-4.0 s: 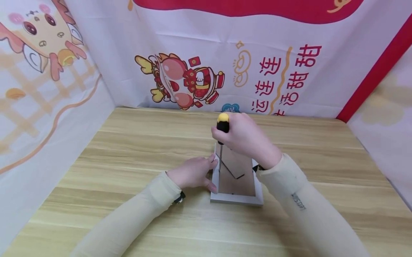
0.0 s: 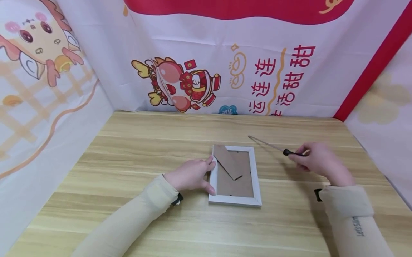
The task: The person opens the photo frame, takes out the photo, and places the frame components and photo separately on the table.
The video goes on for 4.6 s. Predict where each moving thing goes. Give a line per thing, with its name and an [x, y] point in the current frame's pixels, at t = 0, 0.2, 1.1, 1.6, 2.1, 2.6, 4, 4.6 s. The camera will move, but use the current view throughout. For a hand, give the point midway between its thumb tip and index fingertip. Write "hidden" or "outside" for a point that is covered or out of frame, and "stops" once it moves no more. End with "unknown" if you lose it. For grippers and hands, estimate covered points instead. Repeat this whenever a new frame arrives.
black and yellow screwdriver: [286, 152] [286, 162] [288, 165] stops
left hand: [213, 177] [213, 177] [214, 177] [214, 177] [206, 159] [210, 157] [207, 198] [209, 174]
right hand: [288, 158] [288, 170] [290, 171] [285, 165] [262, 196] [256, 204] [253, 159] [279, 153]

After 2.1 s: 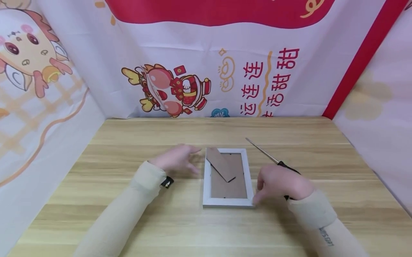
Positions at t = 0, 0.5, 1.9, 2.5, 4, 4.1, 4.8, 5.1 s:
black and yellow screwdriver: [279, 163] [279, 163] [279, 163] [279, 164] [281, 146] [276, 151] [254, 163] [251, 163]
left hand: [199, 162] [203, 160] [200, 201] [202, 177] [200, 181] stops
right hand: [254, 196] [248, 205] [245, 161] [270, 154] [275, 151] [269, 156] [250, 168] [247, 168]

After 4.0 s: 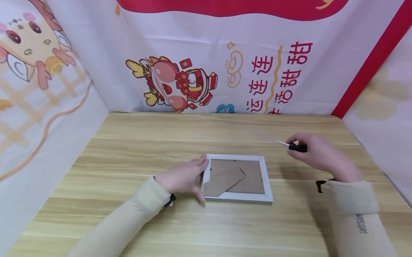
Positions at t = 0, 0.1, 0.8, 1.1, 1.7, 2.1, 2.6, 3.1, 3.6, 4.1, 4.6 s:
black and yellow screwdriver: [290, 146] [286, 151] [262, 162] [259, 163] [246, 152] [225, 145] [209, 153] [206, 158] [242, 140] [253, 155] [242, 149]
right hand: [283, 150] [277, 155] [256, 167] [254, 167] [242, 158] [225, 150] [206, 142] [202, 147] [240, 147] [251, 159] [240, 154]

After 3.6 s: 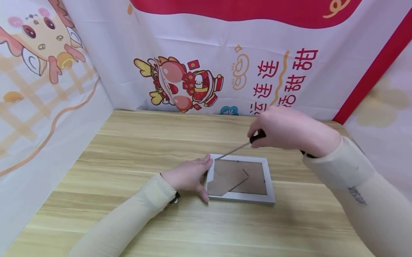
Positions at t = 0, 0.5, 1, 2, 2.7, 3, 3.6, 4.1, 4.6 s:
black and yellow screwdriver: [252, 140] [261, 155] [250, 149] [215, 145] [217, 141] [216, 143] [220, 142] [250, 138] [312, 136]
right hand: [248, 147] [257, 159] [246, 155] [198, 136] [200, 132] [198, 131] [205, 134] [250, 140] [304, 141]

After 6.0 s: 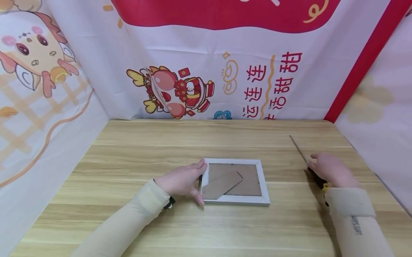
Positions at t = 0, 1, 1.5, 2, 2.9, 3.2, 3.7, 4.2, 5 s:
light grey photo frame: [234, 181] [235, 179] [233, 161] [238, 152] [234, 151] [233, 149] [233, 149] [233, 155] [231, 169]
brown backing board with stand: [234, 180] [234, 178] [232, 161] [214, 159] hidden hidden hidden hidden hidden
white photo with deer picture: hidden hidden hidden hidden [235, 151] [234, 149] [234, 149] [233, 155] [232, 173]
left hand: [204, 183] [210, 175] [207, 150] [204, 150] [207, 144] [207, 144] [208, 146] [210, 152] [208, 169]
right hand: [305, 160] [254, 178] [255, 156] [261, 155] [263, 157] [263, 144] [263, 136] [258, 146] [250, 162]

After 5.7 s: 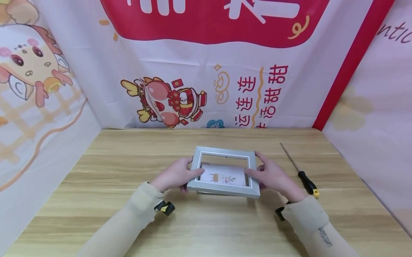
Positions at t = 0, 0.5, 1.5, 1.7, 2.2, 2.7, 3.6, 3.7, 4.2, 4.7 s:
light grey photo frame: [224, 171] [228, 176] [235, 162] [252, 149] [257, 149] [258, 153] stops
left hand: [200, 170] [203, 163] [194, 156] [192, 158] [191, 161] [192, 165] [194, 166] [194, 166] [199, 166] [214, 171]
right hand: [247, 160] [251, 163] [251, 152] [267, 145] [270, 152] [273, 162] [270, 143] [268, 148] [264, 157] [259, 161]

